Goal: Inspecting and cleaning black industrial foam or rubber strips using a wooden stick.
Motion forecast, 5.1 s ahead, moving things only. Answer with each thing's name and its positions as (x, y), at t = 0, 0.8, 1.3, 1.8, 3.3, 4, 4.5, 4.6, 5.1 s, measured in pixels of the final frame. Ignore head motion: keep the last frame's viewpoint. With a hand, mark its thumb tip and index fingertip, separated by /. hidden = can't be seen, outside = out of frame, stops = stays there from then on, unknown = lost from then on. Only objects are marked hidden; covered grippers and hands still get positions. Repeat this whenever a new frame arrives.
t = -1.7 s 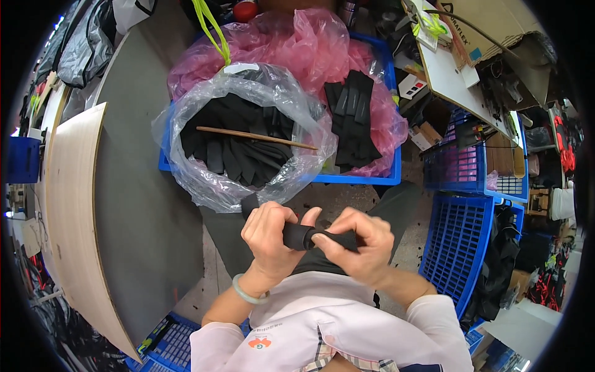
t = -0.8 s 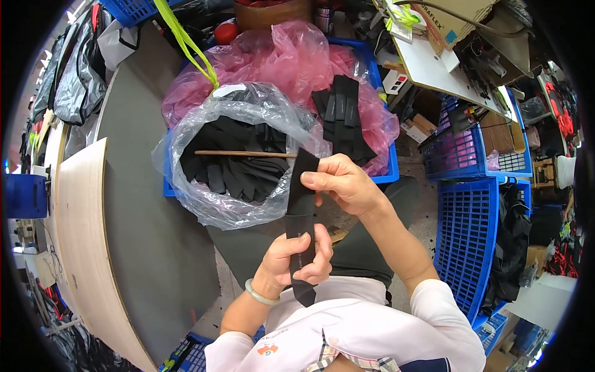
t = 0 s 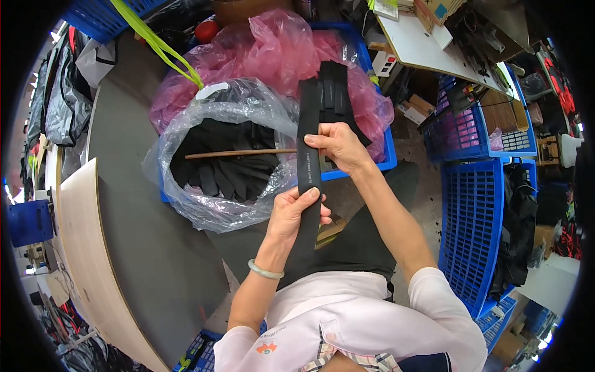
long black strap with sleeve: (309, 169) (343, 114) (331, 97) stops
short black fabric sleeve: hidden (200, 181) (212, 182) (263, 223) (308, 196) (310, 189) (319, 175) (311, 177) (295, 176)
left hand: (316, 191)/(321, 196) (302, 166)/(301, 167) (213, 187)/(208, 195) (266, 220)/(267, 217) (300, 196)/(299, 191) (297, 180)/(299, 183) (297, 173)/(307, 165) (289, 174)/(304, 166) (287, 175)/(286, 193)
right hand: (307, 140)/(308, 142) (336, 93)/(333, 94) (290, 149)/(287, 143) (288, 244)/(284, 237) (315, 195)/(315, 193) (311, 177)/(312, 178) (318, 169)/(325, 154) (321, 172)/(322, 155) (309, 178)/(311, 157)

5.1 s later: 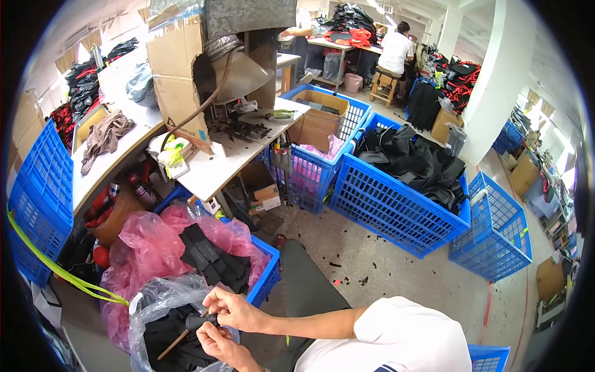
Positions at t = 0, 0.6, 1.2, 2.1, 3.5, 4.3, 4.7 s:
short black fabric sleeve: (202, 322) (209, 320) (220, 314) (221, 316) (223, 346) stops
left hand: (204, 325)/(215, 334) (205, 325)/(211, 331) (218, 320)/(222, 323) (220, 330)/(219, 320) (211, 334)/(221, 343) (205, 333)/(219, 340) (194, 340)/(200, 339)
right hand: (218, 317)/(208, 305) (218, 319)/(210, 309) (224, 310)/(221, 307) (225, 304)/(224, 299) (233, 349)/(239, 344) (231, 347)/(234, 349) (229, 352)/(233, 356)

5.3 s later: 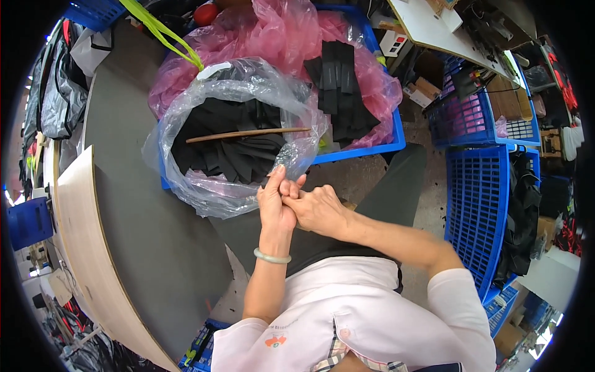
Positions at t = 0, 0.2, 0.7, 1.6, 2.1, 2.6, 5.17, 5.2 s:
short black fabric sleeve: (284, 193) (284, 191) (217, 184) (200, 179) (188, 169) (176, 176) (221, 180) (220, 179)
wooden stick: (248, 133) (248, 133) (248, 133) (265, 185) (267, 190) (248, 194) (250, 134) (250, 134)
left hand: (281, 167)/(282, 177) (279, 166)/(283, 179) (208, 165)/(216, 176) (178, 167)/(194, 176) (189, 156)/(214, 166) (169, 184)/(202, 169) (228, 180)/(231, 174) (228, 177)/(231, 171)
right hand: (293, 207)/(287, 198) (298, 206)/(292, 200) (277, 157)/(275, 152) (346, 195)/(336, 184) (328, 206)/(319, 199) (309, 219)/(300, 212) (247, 147)/(251, 149) (248, 151)/(252, 152)

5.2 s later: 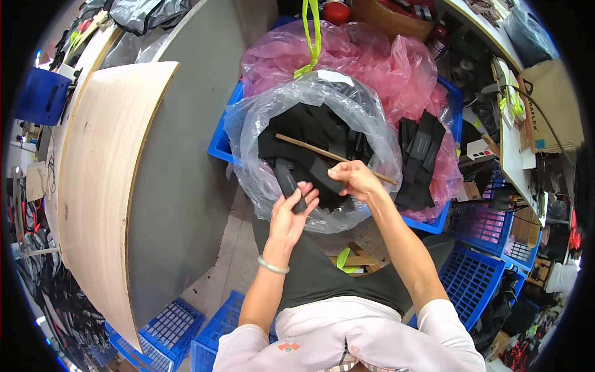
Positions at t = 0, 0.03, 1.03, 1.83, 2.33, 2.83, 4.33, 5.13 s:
short black fabric sleeve: (290, 187) (288, 185) (304, 189) (344, 195) (354, 201) (366, 182) (364, 195) (369, 210)
long black strap: (325, 177) (324, 178) (335, 187) (382, 218) (386, 235) (431, 250) (383, 232) (373, 215)
left hand: (299, 192)/(303, 187) (300, 189)/(303, 183) (323, 188)/(322, 189) (383, 211)/(375, 211) (394, 209)/(382, 207) (381, 165)/(401, 186) (412, 210)/(415, 200) (406, 203)/(408, 202)
right hand: (330, 170)/(331, 173) (330, 174)/(331, 177) (341, 182)/(347, 186) (385, 231)/(397, 222) (406, 221)/(414, 218) (452, 238)/(455, 231) (379, 257)/(380, 227) (376, 247)/(382, 237)

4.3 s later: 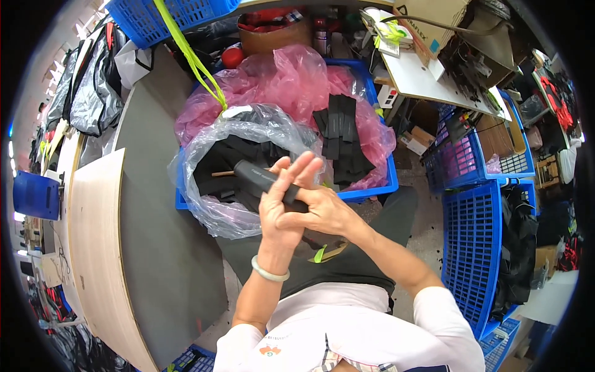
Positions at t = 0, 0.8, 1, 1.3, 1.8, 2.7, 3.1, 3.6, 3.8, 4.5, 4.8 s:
short black fabric sleeve: (265, 181) (291, 195) (290, 195) (314, 212) (321, 222) (337, 130) stops
long black strap: (299, 205) (293, 197) (292, 198) (315, 208) (318, 211) (339, 138) stops
short black fabric sleeve: hidden hidden hidden hidden hidden hidden hidden (264, 176) (277, 191) (307, 229) (312, 206)
left hand: (284, 170)/(288, 162) (287, 169)/(293, 168) (290, 168)/(297, 165) (333, 210)/(334, 211) (325, 195)/(341, 197) (267, 199)/(266, 198) (251, 196)/(251, 196) (251, 188)/(258, 188) (273, 194)/(271, 202) (304, 222)/(306, 223) (315, 218)/(304, 202)
right hand: (287, 220)/(287, 200) (304, 221)/(302, 209) (306, 224)/(304, 208) (319, 203)/(317, 192) (313, 184)/(311, 183) (343, 117)/(346, 112) (270, 164)/(273, 164) (272, 179)/(278, 171) (289, 211)/(291, 199) (326, 218)/(311, 210) (332, 211)/(326, 202)

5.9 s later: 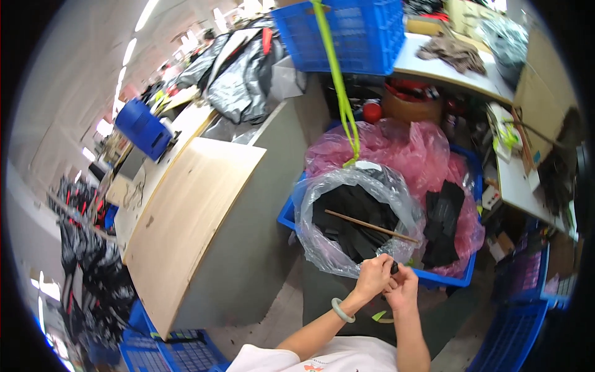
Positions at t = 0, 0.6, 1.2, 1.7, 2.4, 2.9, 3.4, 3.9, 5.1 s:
short black fabric sleeve: (393, 267) (412, 232) (419, 253) (412, 251) (413, 247) (413, 263) (403, 282) (403, 278) (400, 259)
left hand: (391, 259)/(391, 261) (406, 251)/(407, 247) (409, 258)/(409, 261) (407, 259)/(405, 267) (409, 254)/(406, 263) (405, 261)/(404, 269) (397, 265)/(398, 271) (398, 279)/(402, 273) (393, 266)/(391, 271)
right hand: (399, 263)/(398, 266) (421, 253)/(428, 243) (420, 264)/(422, 249) (417, 269)/(426, 250) (418, 265)/(428, 246) (423, 272)/(418, 251) (410, 286)/(410, 265) (408, 280)/(411, 275) (402, 270)/(409, 269)

